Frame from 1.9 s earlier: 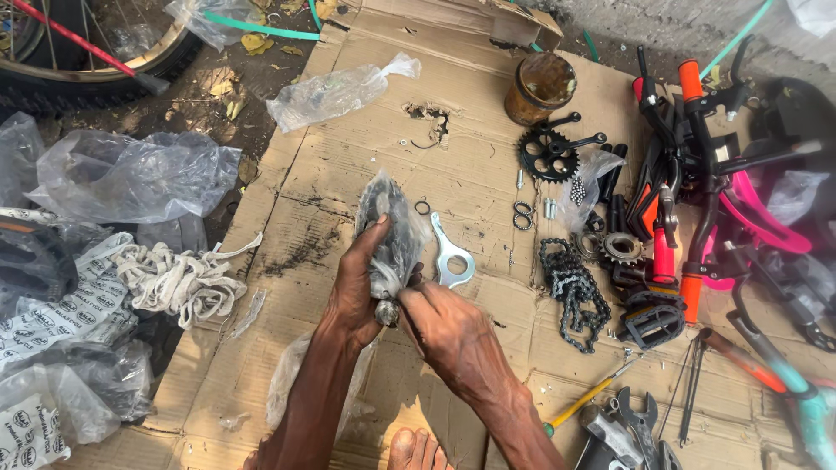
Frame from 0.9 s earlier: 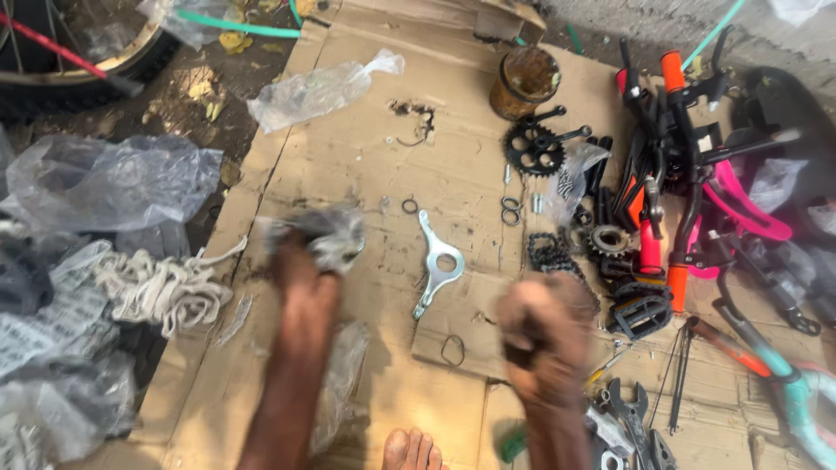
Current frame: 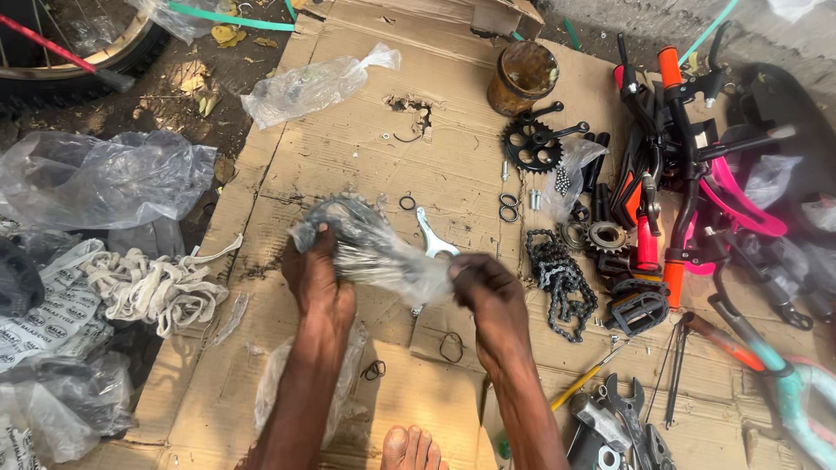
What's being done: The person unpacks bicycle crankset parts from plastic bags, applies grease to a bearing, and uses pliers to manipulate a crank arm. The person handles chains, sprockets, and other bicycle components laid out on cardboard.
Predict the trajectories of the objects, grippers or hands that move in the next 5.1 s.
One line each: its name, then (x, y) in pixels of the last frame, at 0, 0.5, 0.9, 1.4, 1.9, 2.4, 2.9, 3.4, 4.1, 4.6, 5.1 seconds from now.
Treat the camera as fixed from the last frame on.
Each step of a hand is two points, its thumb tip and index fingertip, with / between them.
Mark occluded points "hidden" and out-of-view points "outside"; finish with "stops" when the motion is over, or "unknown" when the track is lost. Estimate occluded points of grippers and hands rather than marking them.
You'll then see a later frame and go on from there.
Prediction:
clear plastic crankset bag: (372, 251) (393, 276) (403, 267) (415, 262) (415, 277) (419, 295) (444, 263) (438, 249) (169, 180) stops
black chainring with crank arm: (342, 232) (361, 260) (379, 260) (382, 256) (393, 265) (407, 286) (440, 255) (441, 246) (470, 212) (410, 228) (420, 240)
left hand: (326, 223)/(314, 213) (336, 237)/(337, 237) (338, 232)/(343, 234) (336, 224)/(338, 223) (350, 226)/(353, 229) (386, 242)/(391, 249) (365, 205)/(380, 222) (348, 203)/(362, 239) (319, 202)/(301, 160) (406, 232)/(415, 231) (418, 249)/(424, 245)
right hand: (451, 279)/(452, 274) (468, 295)/(469, 287) (437, 293)/(445, 265) (455, 289)/(454, 285) (442, 304)/(439, 281) (471, 337)/(452, 310) (463, 301)/(458, 305) (477, 279)/(468, 283) (489, 261)/(482, 259) (444, 287)/(427, 274) (447, 296)/(441, 289)

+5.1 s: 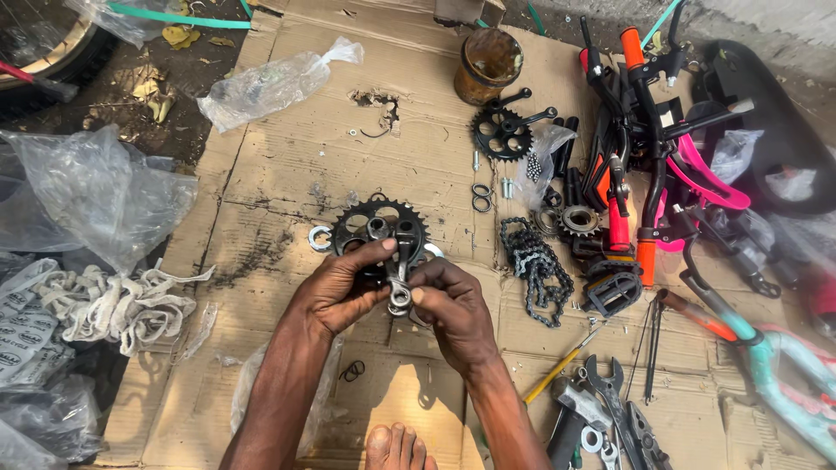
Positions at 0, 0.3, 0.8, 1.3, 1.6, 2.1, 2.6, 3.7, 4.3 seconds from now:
black chainring with crank arm: (379, 236) (377, 242) (328, 231) (350, 253) (316, 248) (316, 248) (316, 248) (469, 143) (550, 97)
black crank arm: (402, 277) (408, 287) (424, 314) (421, 272) (416, 255) (394, 246) (244, 180) (497, 205) (564, 85)
left hand: (388, 245)/(395, 240) (394, 250)/(396, 246) (365, 231)/(347, 220) (371, 262)/(348, 247) (415, 266)/(421, 241) (365, 257)/(398, 241) (256, 181)/(263, 184) (362, 306)/(336, 210) (181, 270)/(182, 244)
right hand: (419, 290)/(413, 284) (431, 300)/(426, 295) (433, 322)/(432, 317) (458, 277)/(454, 280) (456, 253)/(452, 255) (476, 253)/(475, 251) (324, 307)/(323, 273) (495, 209)/(476, 213) (567, 76)/(560, 80)

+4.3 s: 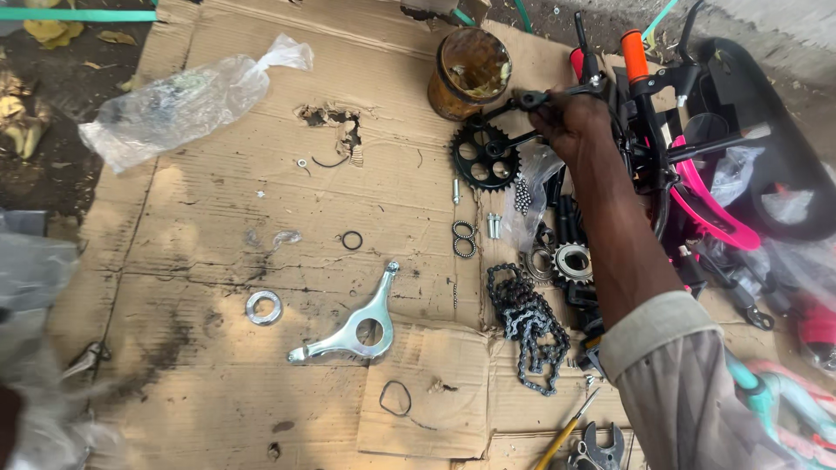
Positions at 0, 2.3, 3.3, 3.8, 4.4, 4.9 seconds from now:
black crank arm: (555, 95) (505, 125) stops
silver two-armed bracket: (364, 330) (359, 318) (301, 354) (305, 364) (365, 404) (319, 383)
left hand: (80, 346)/(80, 312) outside (313, 306)/(321, 268) (317, 305)/(324, 291) (384, 353)/(386, 335) (309, 287)/(328, 279)
right hand: (556, 81)/(548, 85) (375, 302)/(407, 253) (330, 343)/(342, 362) (337, 344)/(345, 373) (409, 365)/(404, 363) outside

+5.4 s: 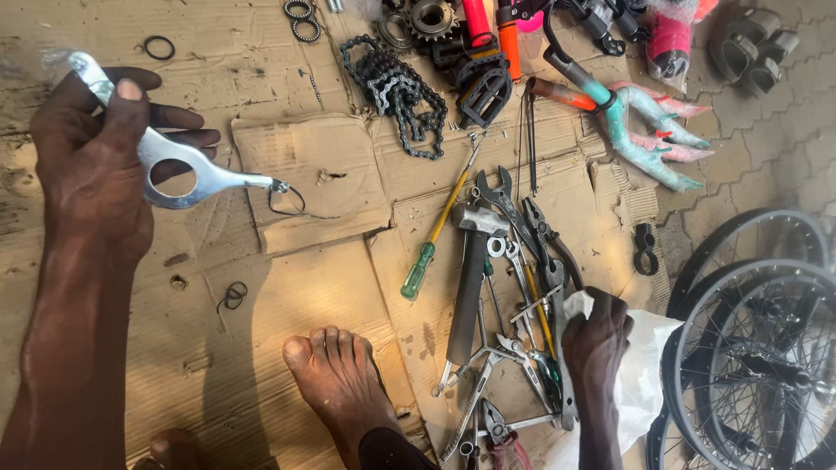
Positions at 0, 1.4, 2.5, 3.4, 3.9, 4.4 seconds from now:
silver two-armed bracket: (176, 174) (99, 151) (110, 128) (129, 144) (118, 143) (131, 165)
rusty pliers: (546, 238) (606, 203) (214, 153) (211, 158) (234, 166) (219, 167)
white plastic bag: (624, 379) (651, 340) hidden hidden hidden hidden
left hand: (141, 83)/(154, 83) outside/(18, 53) (34, 82)/(30, 64) (67, 98)/(61, 90) (56, 88)/(39, 67) (131, 122)/(141, 106)
right hand: (577, 324)/(582, 299) (564, 226)/(569, 237) (298, 228)/(262, 206) (295, 201)/(294, 230) (295, 208)/(287, 233) (287, 218)/(270, 224)

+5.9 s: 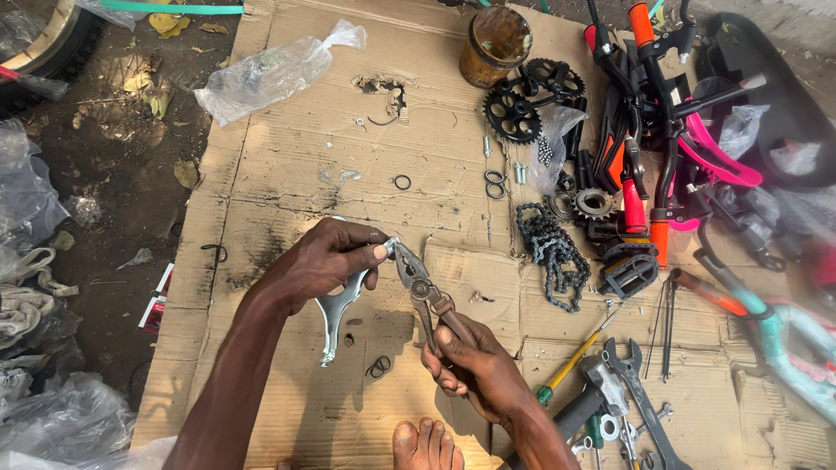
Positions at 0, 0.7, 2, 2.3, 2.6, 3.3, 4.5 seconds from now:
silver two-armed bracket: (337, 295) (357, 254) (371, 306) (373, 310) (381, 274) (592, 241) (573, 270)
left hand: (387, 252)/(394, 261) (344, 200)/(353, 199) (409, 264)/(410, 274) (409, 264)/(409, 273) (374, 223)/(385, 230) (292, 226)/(294, 225) (309, 224)/(318, 227)
right hand: (441, 328)/(423, 327) (423, 283)/(416, 285) (424, 253)/(422, 254) (428, 253)/(424, 242) (401, 300)/(403, 280) (610, 266)/(601, 263) (582, 288)/(585, 283)

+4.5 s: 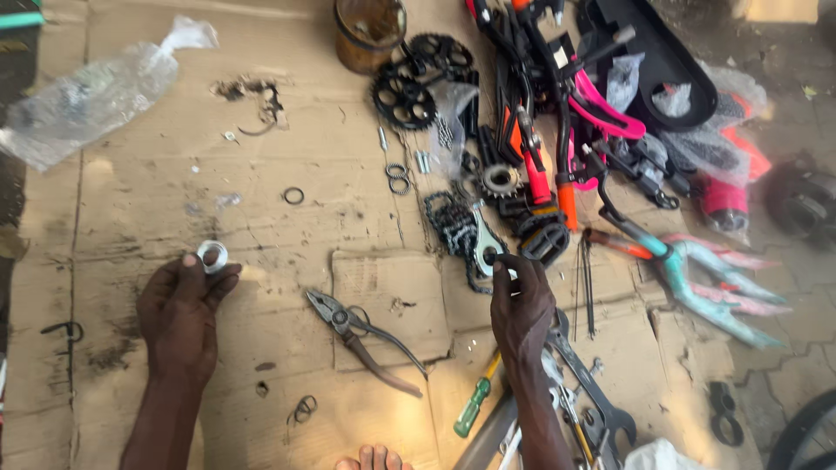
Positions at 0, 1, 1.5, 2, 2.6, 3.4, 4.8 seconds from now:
silver bearing ring: (212, 256) (218, 245) (210, 239) (217, 227) (198, 217) (191, 240) (261, 247)
brown grease tin: (370, 30) (335, 27) (288, 186) (298, 187) stops
left hand: (189, 261)/(203, 261) (221, 272)/(228, 268) (218, 239)/(231, 242) (236, 230)/(243, 233) (214, 209)/(237, 209) (203, 230)/(223, 233) (262, 206)/(295, 230)
right hand: (499, 266)/(501, 260) (321, 66)/outside (308, 214)/(351, 152) (359, 224)/(338, 195) (382, 205)/(377, 167) (346, 226)/(339, 209) (335, 290)/(350, 208)

